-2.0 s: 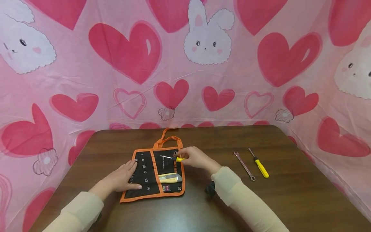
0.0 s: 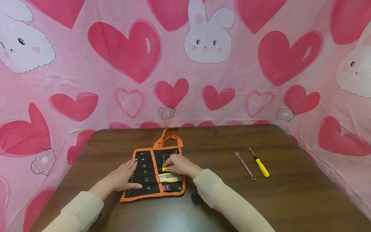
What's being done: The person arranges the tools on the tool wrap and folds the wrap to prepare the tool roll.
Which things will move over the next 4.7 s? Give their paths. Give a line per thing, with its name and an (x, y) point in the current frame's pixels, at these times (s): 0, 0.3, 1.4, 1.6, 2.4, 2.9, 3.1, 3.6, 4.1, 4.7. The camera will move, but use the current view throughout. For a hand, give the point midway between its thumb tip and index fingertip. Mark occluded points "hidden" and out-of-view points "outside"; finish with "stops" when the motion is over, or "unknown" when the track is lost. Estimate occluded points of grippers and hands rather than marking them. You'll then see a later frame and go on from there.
right hand: (163, 171) (162, 171) (159, 170) (159, 168) (171, 170) (168, 170) (168, 170) (168, 169) (179, 156) (202, 148)

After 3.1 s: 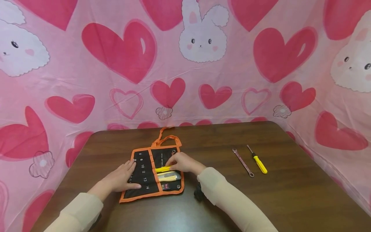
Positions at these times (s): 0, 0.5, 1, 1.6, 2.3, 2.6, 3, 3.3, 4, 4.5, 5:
metal combination wrench: (243, 162) (243, 162) (243, 162) (243, 162) (243, 162) (243, 162) (241, 163) (242, 163) (241, 162) (240, 161) (233, 153)
right hand: (166, 170) (166, 169) (177, 156) (200, 146) (225, 147) (232, 150) (238, 156) (241, 160) (242, 165) (242, 164) (238, 157)

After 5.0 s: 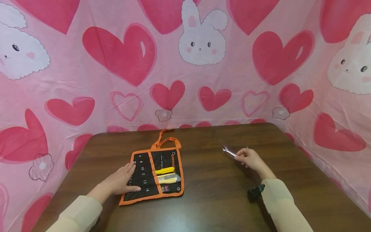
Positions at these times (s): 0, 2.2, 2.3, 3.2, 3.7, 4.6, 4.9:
metal combination wrench: (234, 155) (221, 146) (220, 145) (207, 142) (196, 140) (184, 145) (180, 148)
right hand: (238, 158) (225, 147) (224, 146) (209, 141) (198, 141) (186, 145) (183, 147)

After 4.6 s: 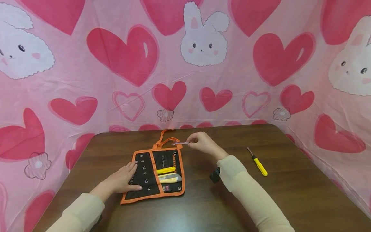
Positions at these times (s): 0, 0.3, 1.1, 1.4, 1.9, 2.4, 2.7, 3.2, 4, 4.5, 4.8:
metal combination wrench: (185, 143) (181, 145) (175, 153) (172, 159) (169, 163) (166, 165) (164, 165) (160, 166) (166, 166) stops
right hand: (187, 145) (184, 147) (178, 155) (174, 160) (170, 164) (168, 166) (166, 167) (160, 167) (176, 165) (178, 167) (174, 166)

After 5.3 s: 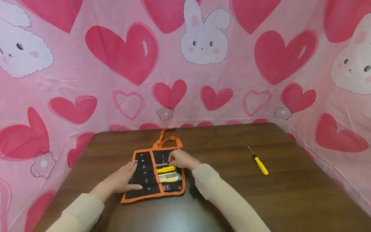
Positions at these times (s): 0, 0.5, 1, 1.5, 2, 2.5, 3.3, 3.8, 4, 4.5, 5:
right hand: (168, 166) (165, 167) (168, 160) (181, 148) (201, 140) (221, 135) (244, 140) (255, 147) (257, 150) (260, 161) (260, 163)

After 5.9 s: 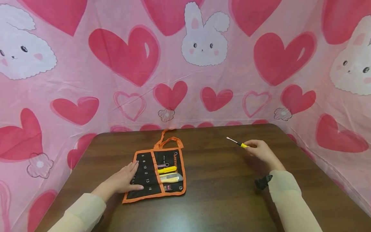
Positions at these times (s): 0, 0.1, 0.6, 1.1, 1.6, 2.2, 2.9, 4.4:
yellow and black screwdriver: (243, 146) (240, 144) (225, 136) (214, 132) (201, 131) (186, 138) (175, 150) (165, 157)
right hand: (246, 148) (243, 146) (228, 136) (216, 133) (202, 132) (187, 138) (176, 150) (171, 156)

